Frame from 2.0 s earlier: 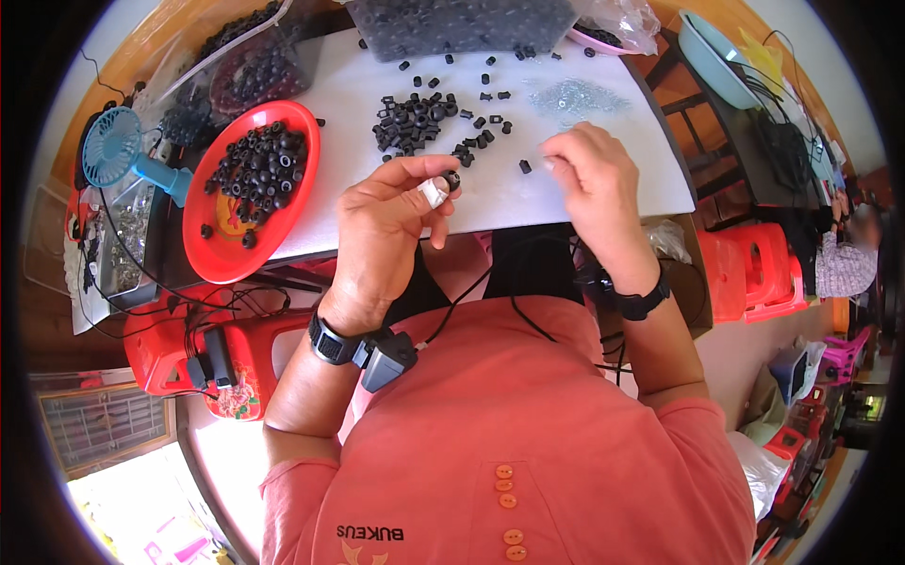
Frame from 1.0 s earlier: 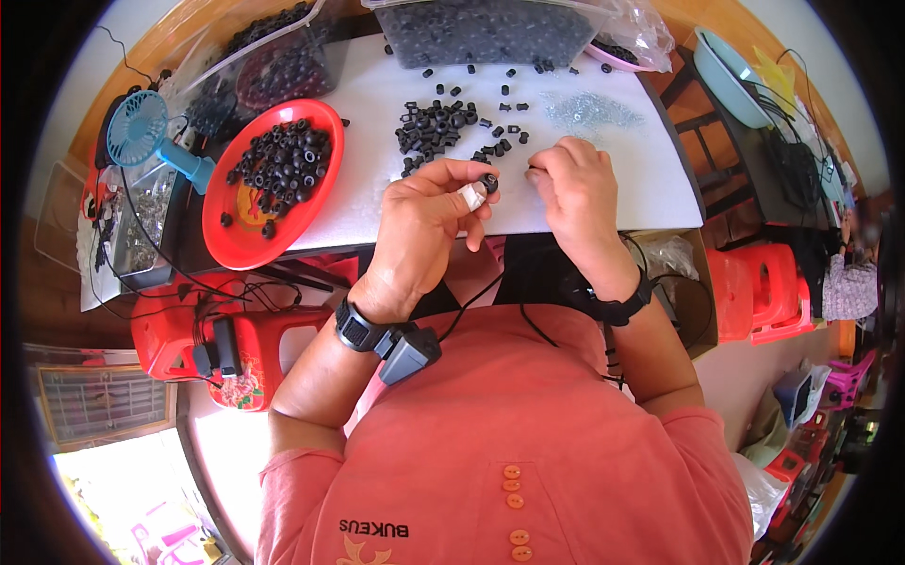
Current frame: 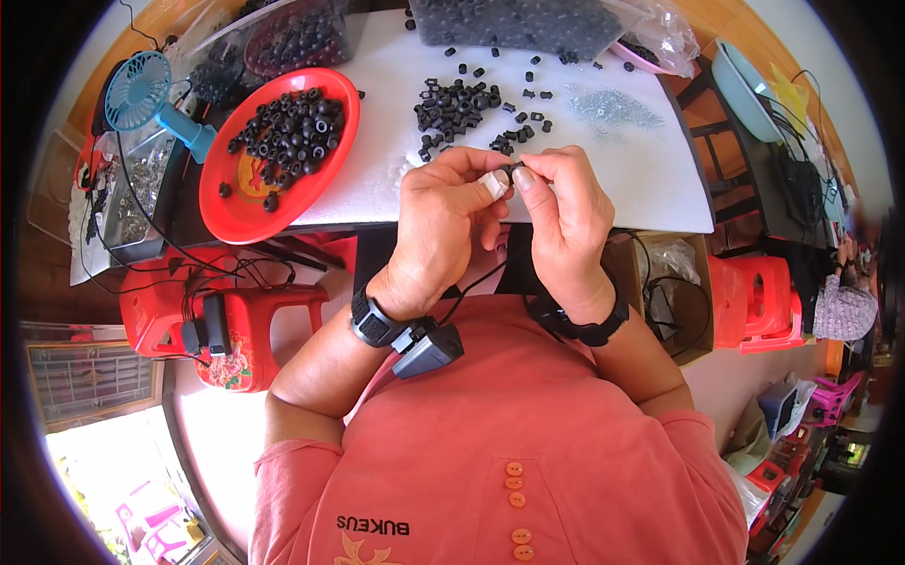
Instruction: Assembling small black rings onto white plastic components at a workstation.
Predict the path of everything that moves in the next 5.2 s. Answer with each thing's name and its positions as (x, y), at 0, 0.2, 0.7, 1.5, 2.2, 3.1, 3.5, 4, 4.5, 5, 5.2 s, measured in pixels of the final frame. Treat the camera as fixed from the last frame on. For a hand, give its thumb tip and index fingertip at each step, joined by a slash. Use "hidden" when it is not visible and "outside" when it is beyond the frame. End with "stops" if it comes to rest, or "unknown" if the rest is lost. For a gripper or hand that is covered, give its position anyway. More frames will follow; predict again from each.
black round plastic cap: (506, 175) (507, 176) (508, 180) (506, 187) (493, 208) hidden hidden hidden hidden hidden hidden
black round plastic cap: hidden hidden hidden hidden hidden hidden hidden (464, 105) (495, 163) (510, 183) (514, 183)
left hand: (500, 170)/(507, 166) (502, 174)/(508, 167) (502, 177)/(506, 171) (501, 186)/(504, 180) (477, 196)/(483, 200) (467, 113)/(473, 99) (465, 101)/(469, 95) (461, 110)/(468, 100) (494, 164)/(498, 154) (501, 192)/(511, 176) (511, 192)/(519, 173)
right hand: (527, 171)/(532, 167) (532, 174)/(534, 167) (533, 177)/(537, 172) (520, 203)/(527, 189) (480, 210)/(509, 203) (601, 154)/(600, 148) (592, 170)/(592, 164) (594, 174)/(592, 168) (597, 171)/(601, 166) (539, 177)/(545, 172) (536, 179)/(542, 173)

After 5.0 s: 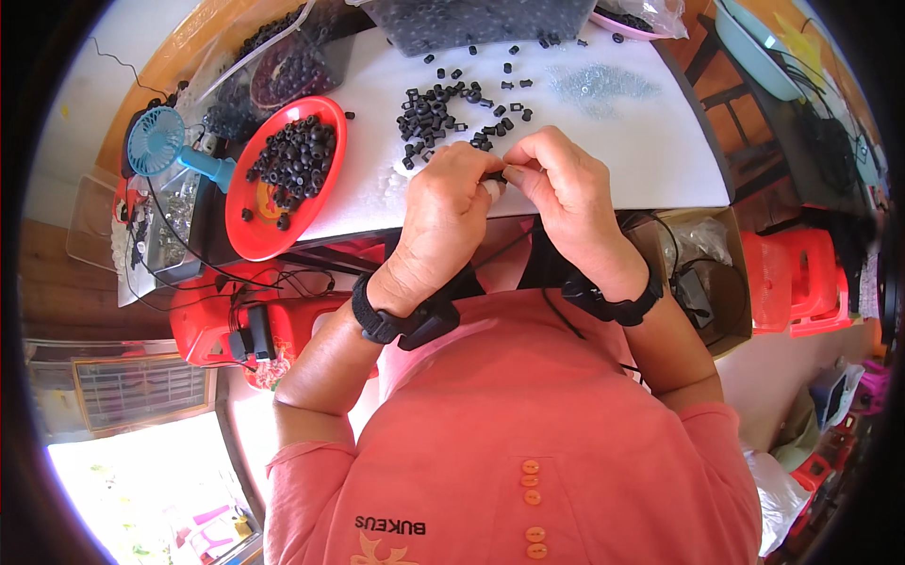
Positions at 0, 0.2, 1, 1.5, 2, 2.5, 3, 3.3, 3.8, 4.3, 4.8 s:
black round plastic cap: (498, 178) (500, 178) (484, 167) (488, 163) (486, 166) (489, 168) (489, 168) (488, 169) (484, 170) stops
small black cylindrical insert: (526, 114) (526, 114) (526, 114) (532, 116) (538, 118) (558, 136) (560, 143) (561, 148) (537, 147) (504, 147) (483, 152)
left hand: (490, 188)/(497, 171) (496, 186)/(504, 167) (480, 167)/(489, 159) (479, 169)/(491, 156) (478, 171)/(488, 158) (479, 170)/(492, 159) (480, 172)/(493, 161) (480, 173)/(490, 160) (478, 171)/(489, 159) (479, 167)/(490, 157) (480, 163)/(487, 156)
right hand: (524, 168)/(524, 163) (520, 170)/(523, 164) (510, 190)/(504, 172) (559, 119)/(547, 115) (556, 118)/(542, 114) (568, 133)/(558, 128) (577, 138)/(560, 132) (577, 147)/(561, 139) (566, 156)/(567, 151) (513, 149)/(516, 141) (491, 157)/(494, 153)

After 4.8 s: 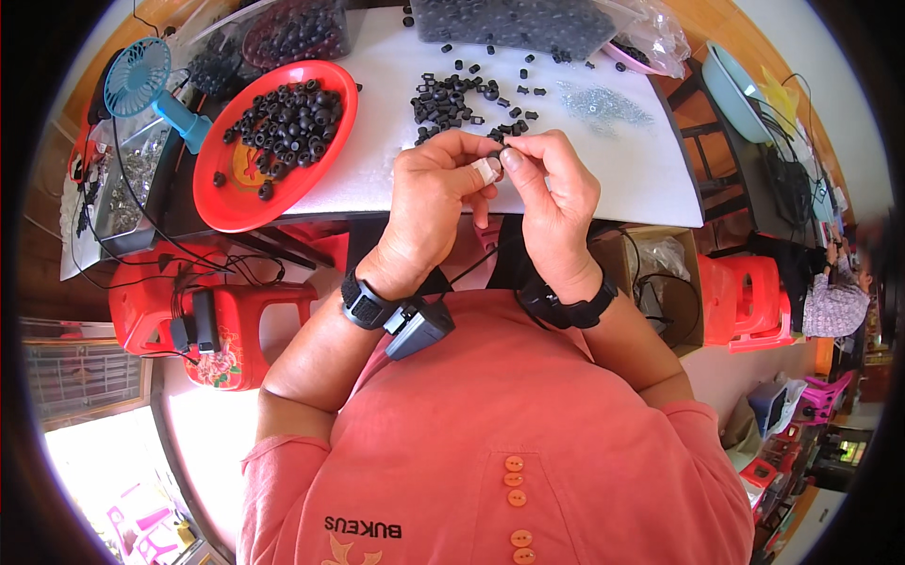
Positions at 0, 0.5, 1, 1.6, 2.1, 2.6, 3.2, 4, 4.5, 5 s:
black round plastic cap: (496, 160) (501, 166) (499, 169) (504, 173) (504, 170) (496, 171) (506, 185) hidden hidden hidden
small black cylindrical insert: (505, 148) (513, 161) (511, 162) (514, 165) (513, 164) hidden hidden hidden hidden hidden
left hand: (497, 158)/(501, 153) (498, 170)/(502, 161) (499, 173)/(503, 164) (500, 176)/(502, 169) (500, 172)/(501, 167) (491, 168)/(497, 161) (501, 184)/(504, 187) (368, 134)/(370, 135) (491, 158)/(498, 129) (470, 152)/(480, 137)
right hand: (511, 155)/(515, 151) (523, 164)/(529, 157) (516, 168)/(524, 165) (525, 177)/(525, 167) (521, 180)/(523, 175) (502, 191)/(508, 174) (501, 194)/(521, 187) (536, 171)/(554, 160) (602, 149)/(601, 133) (585, 151)/(578, 141)

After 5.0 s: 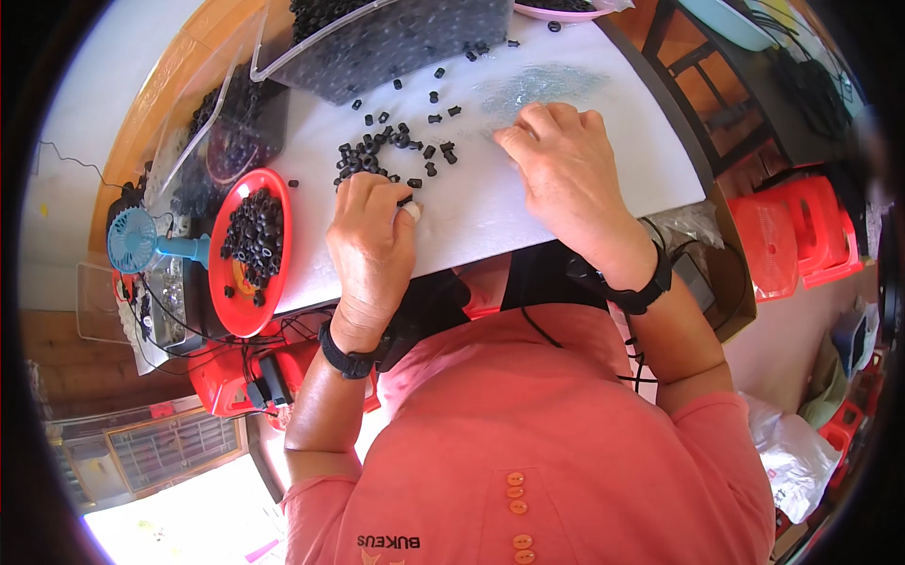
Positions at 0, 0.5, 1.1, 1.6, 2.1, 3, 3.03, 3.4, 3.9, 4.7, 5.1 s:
black round plastic cap: hidden hidden hidden hidden (379, 148) (458, 239) (460, 239) (424, 232) (426, 225) (431, 236) (426, 238)
small silver washer: hidden hidden hidden hidden hidden hidden hidden hidden (516, 169) (428, 231) hidden
left hand: (404, 209)/(404, 192) (386, 219)/(389, 204) (359, 231)/(346, 218) (352, 196)/(351, 189) (358, 155)/(371, 144) (447, 240)/(455, 232) (447, 240)/(455, 232) (424, 236)/(429, 229) (424, 231)/(428, 216) (424, 242)/(432, 227) (417, 238)/(428, 226)
right hand: (529, 154)/(517, 145) (454, 138)/(453, 134) (446, 125)/(443, 124) (471, 116)/(456, 114) (528, 172)/(522, 168) (475, 231)/(461, 228) (475, 232)/(461, 228) (475, 200)/(467, 197) (544, 152)/(542, 148) (443, 226)/(444, 224) (431, 250)/(433, 241)

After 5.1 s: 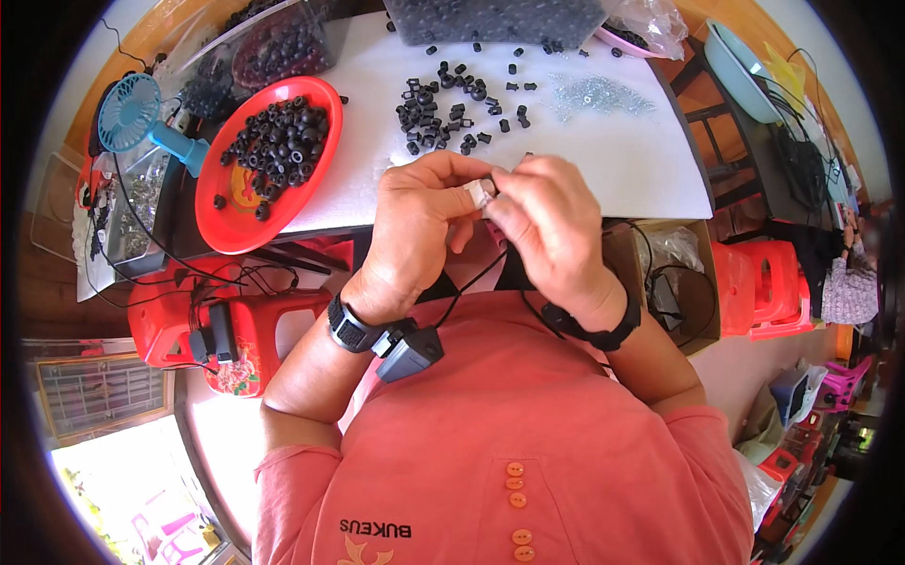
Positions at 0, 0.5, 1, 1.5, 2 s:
black round plastic cap: (489, 185) (472, 172) stops
left hand: (483, 182)/(491, 175) (467, 174)/(475, 161) stops
right hand: (505, 193)/(514, 183) (540, 158)/(539, 155) (514, 152)/(522, 145) (517, 146)/(522, 144) (515, 157)/(521, 151)

